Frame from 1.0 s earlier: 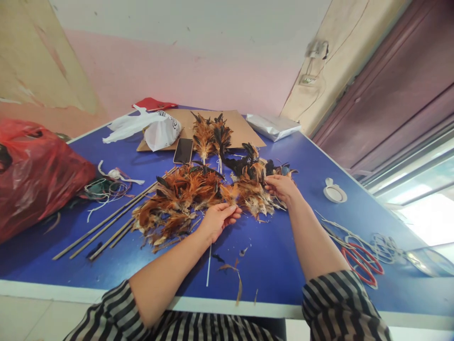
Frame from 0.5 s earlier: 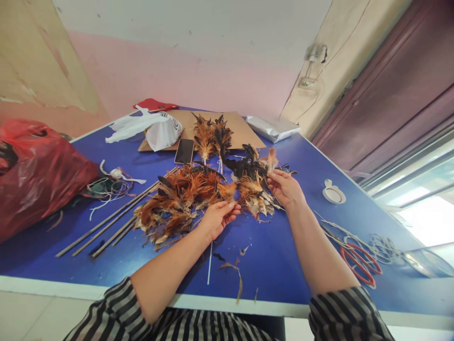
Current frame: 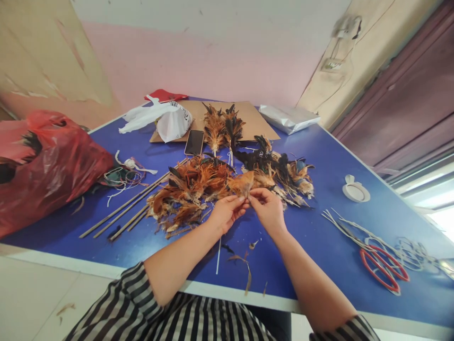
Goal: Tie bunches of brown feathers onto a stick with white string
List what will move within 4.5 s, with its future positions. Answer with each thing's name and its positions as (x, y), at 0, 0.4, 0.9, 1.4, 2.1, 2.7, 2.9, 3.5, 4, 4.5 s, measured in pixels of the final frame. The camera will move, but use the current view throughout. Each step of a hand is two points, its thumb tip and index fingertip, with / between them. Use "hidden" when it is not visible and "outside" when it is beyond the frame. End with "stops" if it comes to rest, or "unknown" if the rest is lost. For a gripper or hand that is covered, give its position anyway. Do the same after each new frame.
small bunch of brown feathers: (243, 185) (241, 185) (239, 190) (239, 189) (237, 188) (233, 187) (236, 187) (240, 188) (243, 188) (245, 190)
right hand: (251, 198)/(250, 195) (250, 201)/(247, 199) (253, 199)/(251, 201) (252, 199)/(250, 202) (256, 200)/(252, 198) (258, 196)/(254, 195) (255, 197)/(249, 196) (248, 202)/(240, 201) (250, 201)/(252, 203) (251, 205)/(250, 208)

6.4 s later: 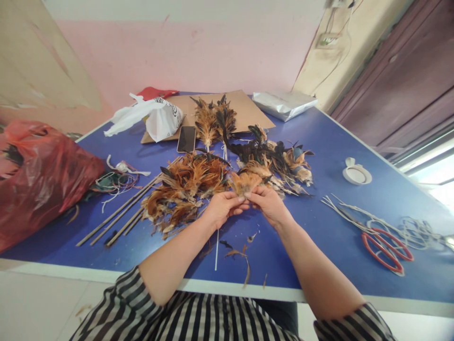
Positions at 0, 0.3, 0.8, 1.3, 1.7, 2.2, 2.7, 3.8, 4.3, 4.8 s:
small bunch of brown feathers: (243, 185) (243, 183) (243, 184) (230, 179) (237, 185) (248, 186) (252, 186) (231, 174) (219, 170) (219, 171)
left hand: (245, 199)/(245, 200) (246, 200)/(246, 201) (245, 200)/(247, 201) (239, 193)/(241, 192) (244, 198)/(245, 199) (248, 201)/(248, 207) (247, 202)/(250, 205) (237, 190)/(236, 190) (229, 183)/(229, 183) (229, 183)/(230, 184)
right hand: (246, 194)/(249, 199) (245, 196)/(244, 198) (245, 195)/(246, 196) (243, 198)/(244, 186) (245, 201)/(246, 194) (245, 200)/(244, 196) (246, 197)/(244, 190) (255, 193)/(253, 198) (290, 178)/(288, 177) (287, 182)/(284, 181)

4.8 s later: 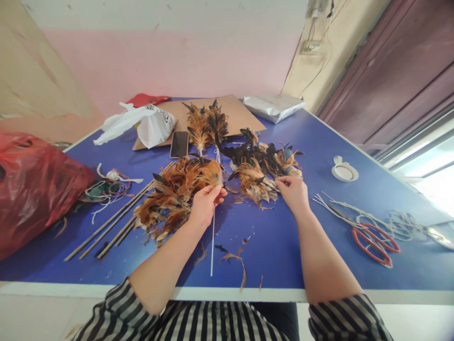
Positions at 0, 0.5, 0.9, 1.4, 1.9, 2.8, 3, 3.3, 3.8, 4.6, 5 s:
small bunch of brown feathers: (211, 175) (217, 177) (217, 177) (219, 178) (220, 178) (224, 181) (228, 182) (240, 183) (244, 185) (234, 181) (237, 187)
left hand: (222, 187)/(223, 188) (225, 189)/(226, 191) (225, 189)/(226, 191) (226, 190)/(227, 191) (227, 190)/(228, 192) (231, 194)/(234, 194) (233, 196)/(234, 198) (237, 199)/(238, 200) (239, 201)/(242, 204) (237, 197)/(241, 199) (241, 202)/(244, 205)
right hand: (279, 183)/(276, 182) (263, 178)/(262, 177) (263, 168)/(262, 168) (274, 168)/(274, 170) (271, 175)/(271, 176) (237, 195)/(237, 198) (235, 198)/(234, 199) (239, 201)/(233, 204) (241, 200)/(241, 201) (239, 205)/(241, 187) (241, 204)/(243, 187)

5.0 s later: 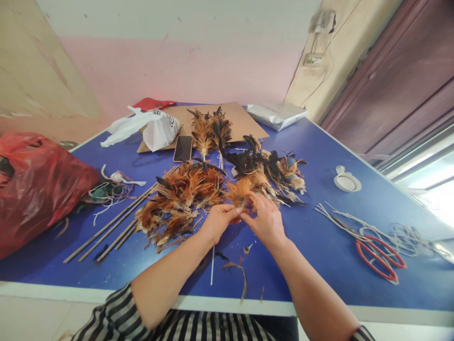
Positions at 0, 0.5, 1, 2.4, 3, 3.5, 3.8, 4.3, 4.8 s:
small bunch of brown feathers: (240, 193) (251, 198) (249, 199) (232, 186) (235, 189) (241, 193) (244, 193) stops
white string: (346, 217) (346, 217) (346, 217) (336, 209) (253, 218) (247, 210) stops
left hand: (244, 210)/(246, 213) (246, 214)/(248, 219) (246, 215)/(248, 216) (236, 202)/(238, 205) (240, 207)/(243, 207) (242, 209)/(244, 211) stops
right hand: (243, 211)/(246, 194) (243, 211)/(243, 210) (242, 209)/(239, 205) (340, 198)/(335, 202) (261, 207)/(261, 209) (254, 208)/(253, 209) (252, 210)/(251, 211) (254, 210)/(252, 209) (257, 212)/(251, 211)

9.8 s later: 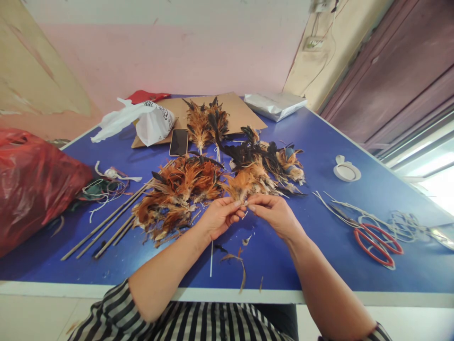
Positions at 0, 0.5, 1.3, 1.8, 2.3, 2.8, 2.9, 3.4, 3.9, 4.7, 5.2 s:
small bunch of brown feathers: (241, 187) (242, 186) (242, 186) (242, 186) (244, 186) (255, 201) (255, 200) (244, 190) (246, 195) (268, 232) (243, 187)
white string: (245, 206) (246, 205) (246, 205) (245, 205) (247, 202) (294, 198) (249, 253) stops
left hand: (243, 204)/(243, 207) (244, 203)/(243, 208) (245, 202)/(243, 208) (244, 202)/(243, 207) (245, 203)/(244, 209) (251, 216)/(252, 222) (250, 214)/(251, 220) (243, 207)/(248, 205) (245, 210)/(246, 213) (257, 232)/(254, 242) (237, 200)/(238, 202)
right hand: (250, 208)/(247, 207) (250, 207)/(248, 208) (248, 206)/(248, 206) (249, 206)/(248, 205) (254, 202)/(254, 202) (324, 178)/(326, 180) (322, 178)/(324, 180) (262, 189)/(263, 194) (271, 185)/(272, 189) (242, 209)/(238, 209) (246, 198)/(249, 200)

